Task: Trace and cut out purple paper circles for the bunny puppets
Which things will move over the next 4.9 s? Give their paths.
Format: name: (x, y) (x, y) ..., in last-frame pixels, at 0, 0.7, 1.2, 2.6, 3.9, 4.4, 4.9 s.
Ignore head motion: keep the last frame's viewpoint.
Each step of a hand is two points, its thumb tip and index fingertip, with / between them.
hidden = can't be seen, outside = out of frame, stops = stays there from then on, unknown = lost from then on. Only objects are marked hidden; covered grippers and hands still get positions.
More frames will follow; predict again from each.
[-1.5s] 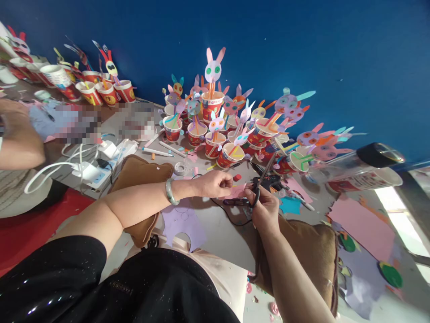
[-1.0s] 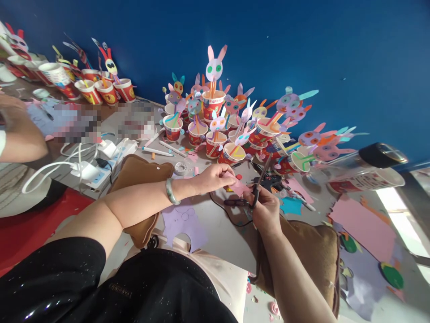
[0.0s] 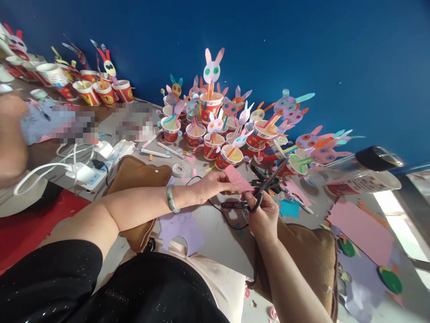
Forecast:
black-handled scissors: (263, 190) (244, 191) stops
pink paper strip: (238, 179) (231, 164) (233, 167) (233, 169) (232, 164) stops
left hand: (244, 187)/(237, 187) (238, 174)/(234, 176) (239, 177)/(235, 179) (241, 178)/(233, 180) (238, 175)/(230, 179) stops
right hand: (244, 192)/(247, 197) (230, 203)/(236, 203) (232, 204)/(235, 205) (234, 204)/(236, 208) stops

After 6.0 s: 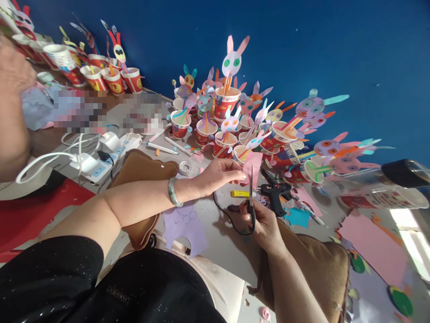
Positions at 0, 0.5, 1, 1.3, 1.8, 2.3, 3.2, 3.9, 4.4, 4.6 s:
pink paper strip: (253, 167) (255, 167) (256, 167) (256, 167) (259, 168) (259, 169) (262, 171) (264, 174) stops

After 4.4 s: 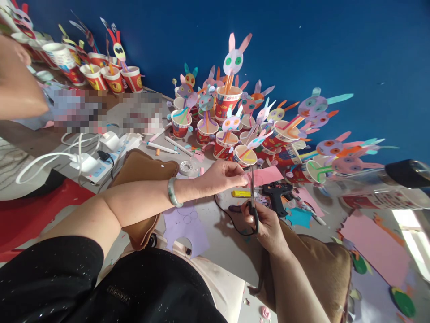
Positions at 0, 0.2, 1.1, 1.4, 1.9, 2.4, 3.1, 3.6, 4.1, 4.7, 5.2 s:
pink paper strip: (265, 176) (265, 177) (267, 181) (266, 182) (267, 182) (265, 184) (265, 188) (265, 190) (264, 190) (264, 192) (264, 194)

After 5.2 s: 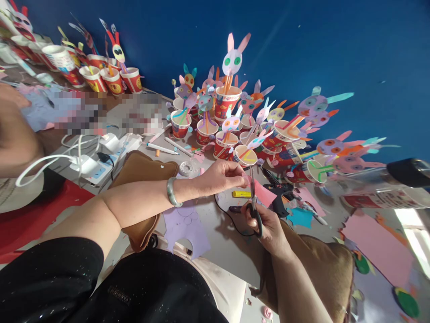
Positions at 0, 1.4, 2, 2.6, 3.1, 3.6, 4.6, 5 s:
black-handled scissors: (254, 200) (253, 199) (249, 199) (253, 197) (257, 195) (265, 193) (251, 202) (250, 201)
small pink paper cutout: hidden (247, 177) (244, 174) (245, 178) (245, 201) (252, 205) (250, 183) (249, 183)
left hand: (248, 181)/(243, 183) (249, 179)/(243, 178) (245, 175)/(240, 176) (249, 181)/(240, 182) (244, 211)/(238, 208) (253, 210)/(244, 207) (251, 185)/(243, 184) (253, 186)/(242, 185)
right hand: (248, 219)/(249, 220) (248, 218)/(249, 220) (242, 211)/(245, 219) (243, 205)/(249, 217) (242, 206)/(249, 212) (246, 204)/(251, 210) (244, 221)/(242, 217) (243, 220)/(243, 218)

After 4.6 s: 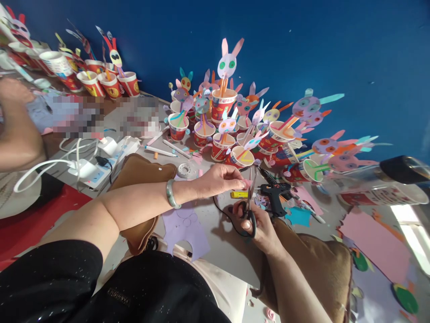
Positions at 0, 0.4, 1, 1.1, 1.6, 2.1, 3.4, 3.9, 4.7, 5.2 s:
black-handled scissors: (249, 202) (248, 202) (248, 202) (248, 202) (248, 202) (248, 201) (247, 200) (258, 198) stops
left hand: (248, 186)/(240, 185) (250, 187)/(240, 186) (249, 188)/(239, 186) (250, 188)/(239, 186) (248, 187)/(239, 186) (249, 186)/(239, 185) (245, 182)/(239, 181) (226, 192)/(222, 189) (213, 177)/(214, 177) (218, 175)/(224, 171)
right hand: (242, 221)/(241, 218) (241, 220)/(241, 219) (240, 219)/(243, 221) (240, 219)/(242, 221) (241, 220)/(243, 221) (242, 220)/(244, 221) (241, 217)/(244, 222) (246, 213)/(249, 217) stops

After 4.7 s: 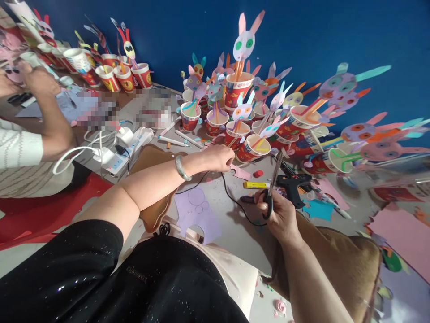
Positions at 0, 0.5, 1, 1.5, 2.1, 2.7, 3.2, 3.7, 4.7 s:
black-handled scissors: (271, 187) (274, 187) (273, 187) (275, 188) (290, 186) (310, 189) (309, 189) (269, 193) (269, 191)
pink paper strip: (241, 173) (241, 173) (241, 173) (241, 173) (264, 166) (272, 190) (277, 177) (275, 161) (276, 166)
left hand: (226, 167)/(227, 167) (231, 165)/(237, 161) (240, 170)/(244, 167) (239, 165)/(240, 165) (253, 173)/(246, 175) (260, 196)/(253, 199) (273, 186)/(262, 186) (269, 171)/(258, 175) (268, 178)/(257, 181)
right hand: (258, 202)/(261, 206) (260, 203)/(261, 205) (260, 201)/(262, 206) (260, 200)/(263, 207) (264, 193)/(271, 200) (275, 189)/(278, 195) (276, 191)/(276, 200) (255, 207)/(256, 201) (255, 208)/(255, 203)

